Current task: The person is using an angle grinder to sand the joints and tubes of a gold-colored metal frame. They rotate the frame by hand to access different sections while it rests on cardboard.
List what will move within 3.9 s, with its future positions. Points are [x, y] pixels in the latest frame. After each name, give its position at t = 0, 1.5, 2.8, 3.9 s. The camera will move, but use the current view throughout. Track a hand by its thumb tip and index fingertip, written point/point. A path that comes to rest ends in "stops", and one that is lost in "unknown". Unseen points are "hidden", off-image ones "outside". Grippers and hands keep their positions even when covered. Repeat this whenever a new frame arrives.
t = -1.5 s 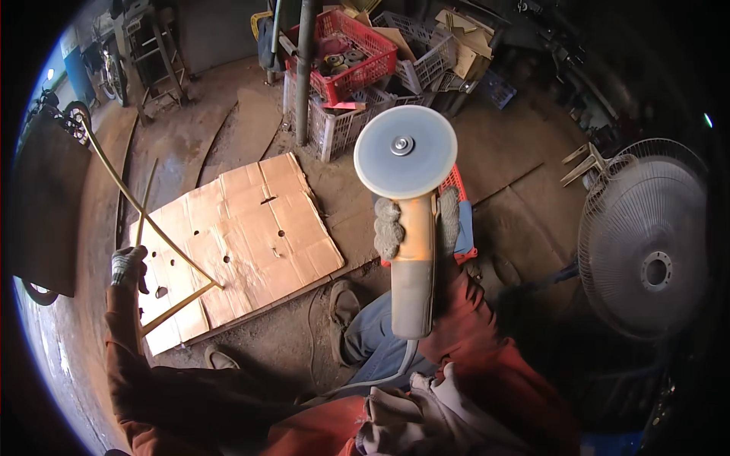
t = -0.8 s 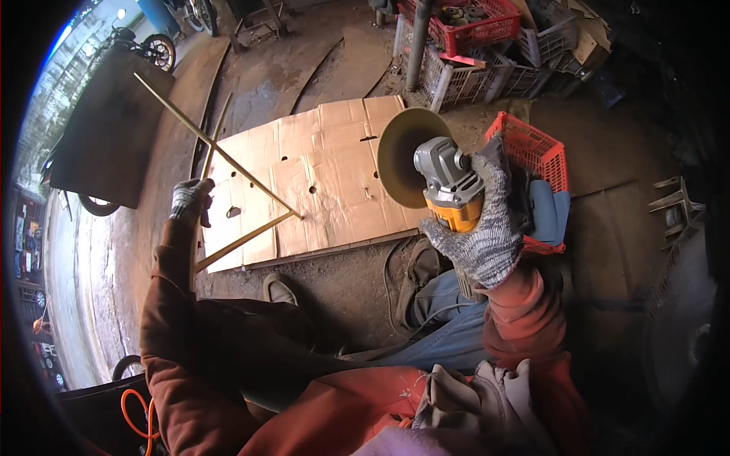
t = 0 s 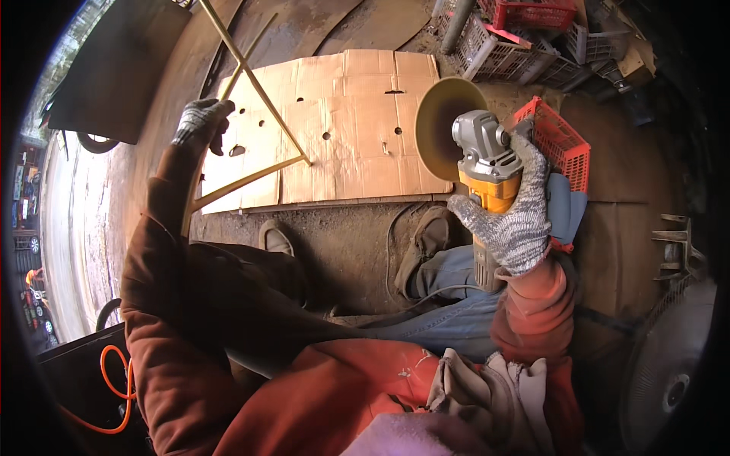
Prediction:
yellow and gray angle grinder: [488, 182] [477, 180] [555, 200] [548, 204]
gold metal tube frame: [262, 97] [261, 99] [276, 103] [271, 100]
right hand: [456, 203]/[507, 138] [450, 212]/[502, 142] [596, 179]/[548, 158] [592, 180]/[536, 168]

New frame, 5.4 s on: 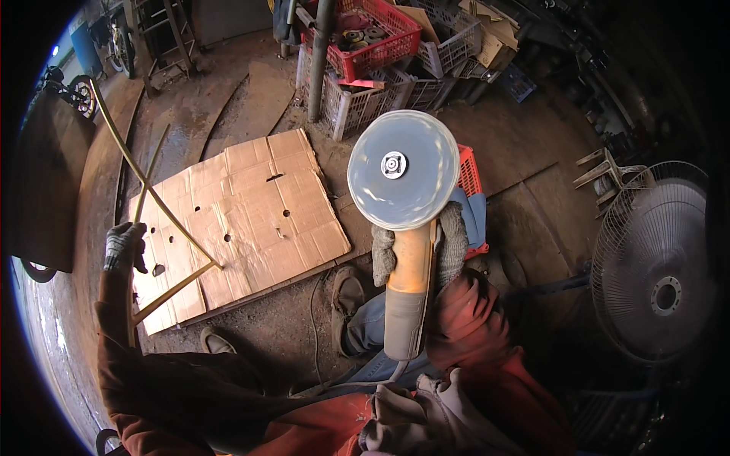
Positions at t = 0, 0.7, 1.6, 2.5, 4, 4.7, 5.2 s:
yellow and gray angle grinder: [409, 237] [410, 239] [389, 229] [354, 245] [211, 361] [232, 334] [209, 337]
gold metal tube frame: [171, 219] [172, 219] [158, 230] [151, 239] [158, 250] [157, 265] [172, 272]
left hand: [139, 223]/[140, 234] [139, 224]/[140, 235] [140, 245]/[141, 259] [143, 242]/[134, 222] [131, 199]/[134, 204] [158, 181]/[158, 186] [173, 177]/[171, 179]
right hand: [444, 196]/[382, 205] [450, 197]/[385, 208] [404, 231]/[374, 206] [365, 255]/[361, 227] [219, 382]/[196, 336] [241, 360]/[210, 315] [225, 357]/[182, 328]

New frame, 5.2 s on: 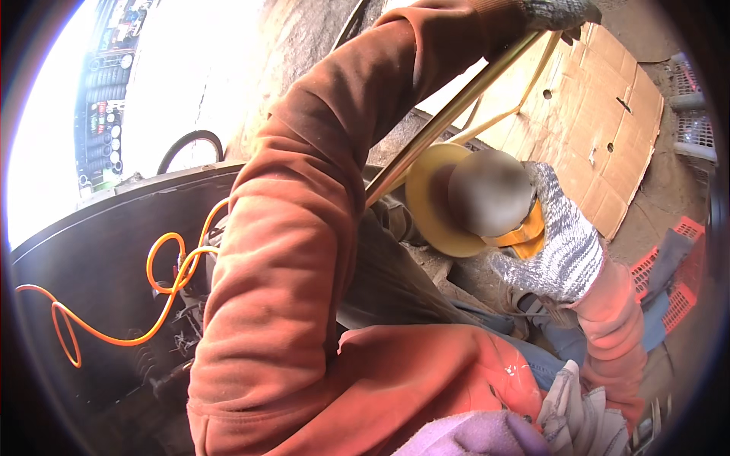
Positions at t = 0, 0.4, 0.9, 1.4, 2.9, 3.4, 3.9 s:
yellow and gray angle grinder: [511, 226] [506, 219] [503, 208] [510, 211] [578, 201] [573, 190] [560, 160]
gold metal tube frame: [490, 74] [491, 74] [494, 78] [488, 78] [504, 90] [498, 92] [509, 93]
left hand: [600, 14]/[588, 8] [601, 16]/[590, 10] [606, 21]/[594, 14] [606, 21]/[595, 15] [596, 11]/[581, 11] [585, 7]/[575, 8] outside
right hand: [492, 250]/[495, 180] [494, 245]/[493, 170] [501, 245]/[496, 161] [493, 233]/[481, 186] [544, 164]/[546, 131] [545, 166]/[549, 128] [550, 168]/[555, 137]

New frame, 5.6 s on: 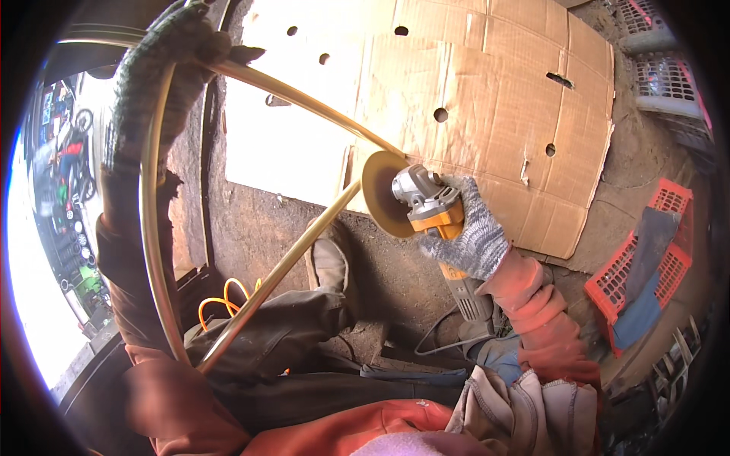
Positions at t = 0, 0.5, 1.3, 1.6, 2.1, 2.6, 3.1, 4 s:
yellow and gray angle grinder: [437, 221] [436, 226] [449, 217] [447, 216] [451, 219] [432, 235] [418, 217] [402, 223]
gold metal tube frame: [279, 89] [284, 87] [289, 266] [280, 277] [282, 267] [323, 77] [268, 105] [279, 84]
left hand: [206, 40]/[200, 50] [214, 34]/[208, 46] outside/[297, 14] outside/[318, 11] outside outside/[249, 7] [189, 58]/[192, 62] [194, 11]/[216, 14]
right hand: [422, 240]/[439, 184] [420, 249]/[437, 188] [431, 243]/[445, 180] [429, 243]/[443, 177] [433, 243]/[448, 179] [405, 265]/[426, 198] [397, 232]/[428, 189] [380, 233]/[414, 197]

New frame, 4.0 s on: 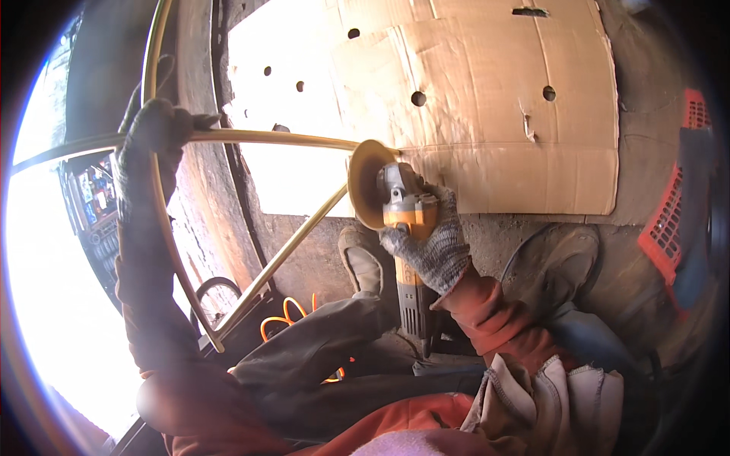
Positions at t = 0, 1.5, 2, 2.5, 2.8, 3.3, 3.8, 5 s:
yellow and gray angle grinder: [408, 219] [409, 220] [396, 229] [389, 233] [404, 225] [405, 224] [406, 222] [429, 220]
gold metal tube frame: [245, 137] [243, 185] [237, 182] [228, 169] [235, 162] [236, 141] [241, 141] [232, 151]
left hand: [154, 115]/[172, 108] [149, 190]/[150, 150] [151, 178]/[157, 149] [155, 154]/[167, 125] [157, 138]/[168, 122] [163, 115]/[181, 108] [176, 120]/[175, 120] [134, 127]/[164, 109]
right hand: [387, 234]/[416, 190] [389, 233]/[420, 192] [377, 241]/[412, 194] [370, 247]/[400, 199] [383, 237]/[413, 193] [386, 232]/[413, 195] [384, 232]/[416, 193] [416, 225]/[437, 185]

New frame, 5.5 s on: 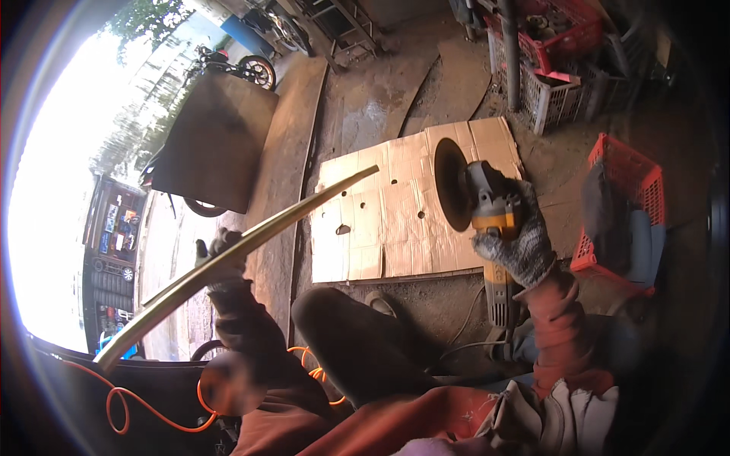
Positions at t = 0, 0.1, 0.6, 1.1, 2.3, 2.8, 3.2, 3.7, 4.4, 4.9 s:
yellow and gray angle grinder: [493, 221] [476, 260] [446, 317] [437, 295] [461, 301] [465, 300] [462, 319] [463, 303] [428, 294] [442, 278]
gold metal tube frame: [257, 237] [263, 262] [302, 281] [323, 297] [339, 271] [337, 273] [336, 273] [342, 272] [335, 278] [340, 273]
left hand: [195, 245]/[216, 236] [214, 275]/[229, 273] [291, 303]/[289, 301] [286, 295]/[291, 290] [269, 291]/[290, 274] [264, 286]/[282, 284] [265, 288]/[284, 276] [268, 291]/[284, 282] [287, 293]/[304, 287] [292, 292]/[309, 286]
right hand: [483, 244]/[499, 189] [464, 287]/[483, 217] [429, 337]/[453, 283] [421, 312]/[443, 252] [446, 327]/[464, 261] [452, 326]/[462, 259] [451, 345]/[461, 272] [445, 332]/[462, 267] [413, 322]/[432, 253] [425, 299]/[449, 234]

